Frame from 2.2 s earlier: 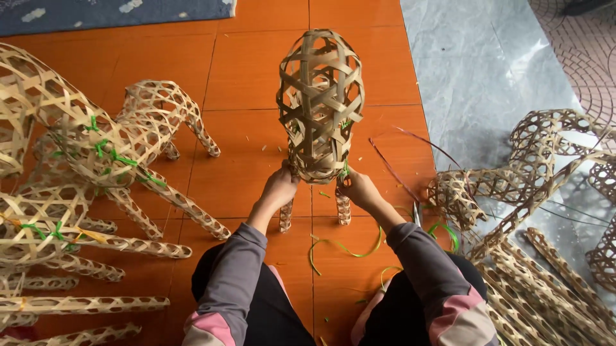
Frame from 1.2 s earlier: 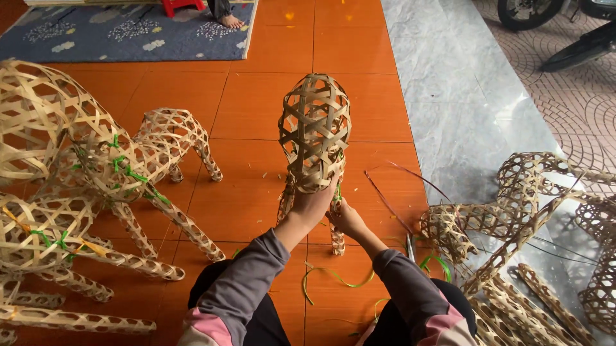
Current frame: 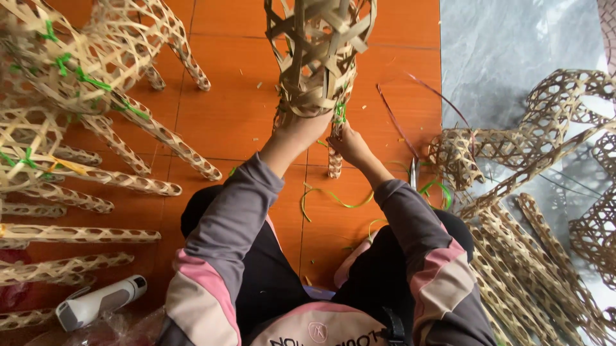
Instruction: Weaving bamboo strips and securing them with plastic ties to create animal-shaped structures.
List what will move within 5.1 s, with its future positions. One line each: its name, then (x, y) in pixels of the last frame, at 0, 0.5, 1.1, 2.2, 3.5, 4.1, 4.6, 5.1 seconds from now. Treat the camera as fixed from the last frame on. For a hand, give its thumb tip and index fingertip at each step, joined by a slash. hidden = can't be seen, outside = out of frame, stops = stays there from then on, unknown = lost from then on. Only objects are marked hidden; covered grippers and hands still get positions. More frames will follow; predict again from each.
woven bamboo animal with green ties: (318, 62) (321, 54) (336, 56) (347, 54) (351, 60) (342, 31) outside (177, 19)
left hand: (338, 97)/(345, 79) (265, 138)/(265, 139) (294, 131)/(282, 109) (307, 135)/(295, 117) (297, 157)/(286, 148) (311, 185)/(300, 183) (284, 184)/(286, 189) (280, 180)/(277, 181)
right hand: (327, 140)/(337, 127) (334, 163)/(331, 143) (339, 141)/(343, 124) (341, 146)/(348, 129) (347, 152)/(354, 129) (331, 140)/(335, 139) (245, 108)/(247, 107) (248, 138)/(256, 125)

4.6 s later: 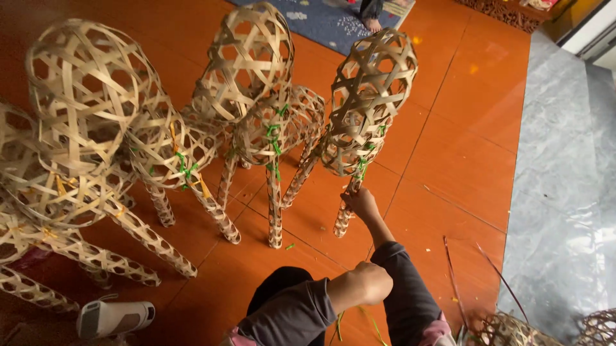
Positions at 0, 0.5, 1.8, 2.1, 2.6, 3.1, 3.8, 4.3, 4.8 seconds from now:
woven bamboo animal with green ties: (364, 111) (334, 113) stops
woven bamboo animal body without front legs: (515, 332) (515, 332) (515, 332) (515, 332) (515, 332) (515, 332) (515, 332) outside outside
thin dark red tie: (501, 277) (501, 277) (497, 265) (495, 264) (498, 264) (507, 236) outside hidden hidden
left hand: (368, 288)/(368, 293) (369, 283)/(363, 282) (455, 255)/(457, 258) (451, 271)/(453, 273) (435, 278)/(434, 278) (438, 288)/(438, 285) (408, 283)/(409, 274) (412, 291)/(414, 279) (404, 290)/(404, 279)
right hand: (345, 200)/(349, 201) (336, 225)/(344, 216) outside outside (520, 323)/(516, 332) (531, 301)/(527, 290) outside outside/(537, 345) (543, 324)/(577, 320)

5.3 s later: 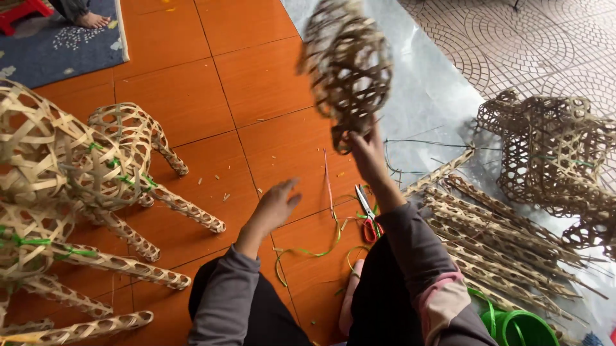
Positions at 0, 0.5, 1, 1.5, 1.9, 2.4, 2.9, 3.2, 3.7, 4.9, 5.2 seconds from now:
woven bamboo animal body without front legs: (348, 72) (247, 125) (257, 123) (254, 130) (251, 128) (248, 125) (252, 122) (252, 123) (251, 122) (252, 127) (238, 124)
left hand: (301, 196)/(297, 180) (256, 164)/(257, 142) (257, 148)/(265, 146) (241, 149)/(256, 141) (236, 159)/(255, 145) (253, 160)/(248, 141) (257, 160)/(242, 141) (257, 158)/(244, 138) (265, 154)/(242, 136) (255, 160)/(246, 149) (243, 158)/(229, 144)
right hand: (347, 131)/(366, 103) (267, 178)/(272, 140) (293, 164)/(306, 136) (287, 155)/(285, 156) (286, 153)/(285, 152) (255, 197)/(282, 142) (259, 189)/(283, 141) (258, 190)/(275, 147) (260, 191)/(274, 159) (269, 165)/(273, 173) (288, 162)/(280, 154)

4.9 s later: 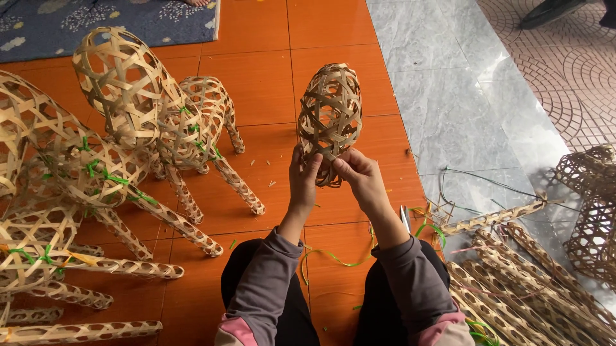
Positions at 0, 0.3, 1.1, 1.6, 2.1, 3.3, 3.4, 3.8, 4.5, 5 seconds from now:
woven bamboo animal body without front legs: (330, 120) (319, 114) (321, 118) (325, 120) (332, 118) (330, 118) (331, 117) (331, 113) (331, 110) (327, 115)
left hand: (323, 152)/(315, 140) (314, 147)/(300, 132) (316, 147)/(302, 132) (316, 148)/(301, 133) (316, 149)/(308, 136) (321, 149)/(306, 140) (323, 147)/(308, 136) (322, 158)/(321, 134) stops
right hand: (334, 160)/(334, 169) (350, 162)/(345, 152) (320, 178)/(331, 169) (323, 176)/(335, 174) (331, 174)/(335, 172) (355, 169)/(351, 165) (345, 177)/(346, 171) (345, 174)/(351, 165) (341, 170)/(341, 153) (396, 161)/(394, 148)

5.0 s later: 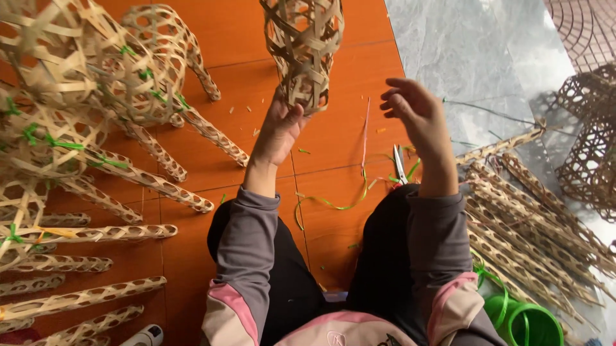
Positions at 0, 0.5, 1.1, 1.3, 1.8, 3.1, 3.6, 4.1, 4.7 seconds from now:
woven bamboo animal body without front legs: (303, 43) (305, 48) (313, 19) (308, 24) (309, 37) (347, 64) (334, 59) (333, 51) (289, 41)
red-handled scissors: (400, 170) (405, 178) (407, 183) (429, 172) (396, 121) (422, 28) (427, 67) (431, 73) (398, 171)
left hand: (301, 103)/(298, 71) (292, 107)/(294, 77) (315, 109)/(308, 70) (313, 104)/(307, 69) (334, 114)/(318, 80) (356, 138)/(354, 99) (356, 150)/(342, 101) (351, 147)/(340, 96) (270, 118)/(271, 80)
right hand: (391, 99)/(388, 81) (411, 195)/(410, 192) (396, 190)/(403, 188) (421, 184)/(429, 174) (403, 140)/(417, 108) (449, 40)/(452, 0) (469, 53)/(459, 44) (472, 64)/(466, 61) (392, 178)/(398, 166)

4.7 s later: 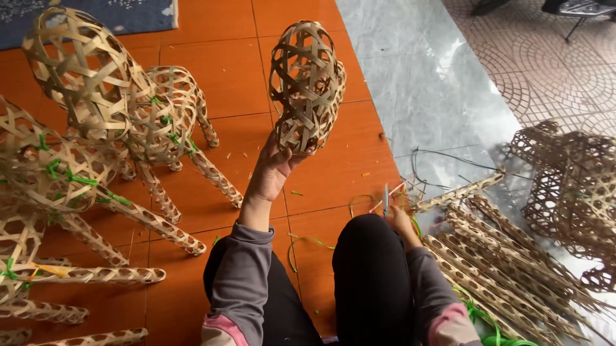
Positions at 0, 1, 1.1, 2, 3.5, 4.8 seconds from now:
woven bamboo animal body without front legs: (306, 88) (334, 102) (333, 99) (298, 75) (323, 93) (306, 177)
red-handled scissors: (387, 206) (367, 218) stops
left hand: (289, 147)/(288, 118) (319, 156)/(310, 130) (315, 159)/(294, 130) (315, 143)/(297, 140) (302, 138)/(289, 128) (304, 206)/(293, 185)
right hand: (382, 214)/(386, 202) (333, 131)/(333, 115) (333, 129)/(335, 113) (363, 115)/(375, 96) (350, 137)/(346, 124) (367, 178)/(369, 173)

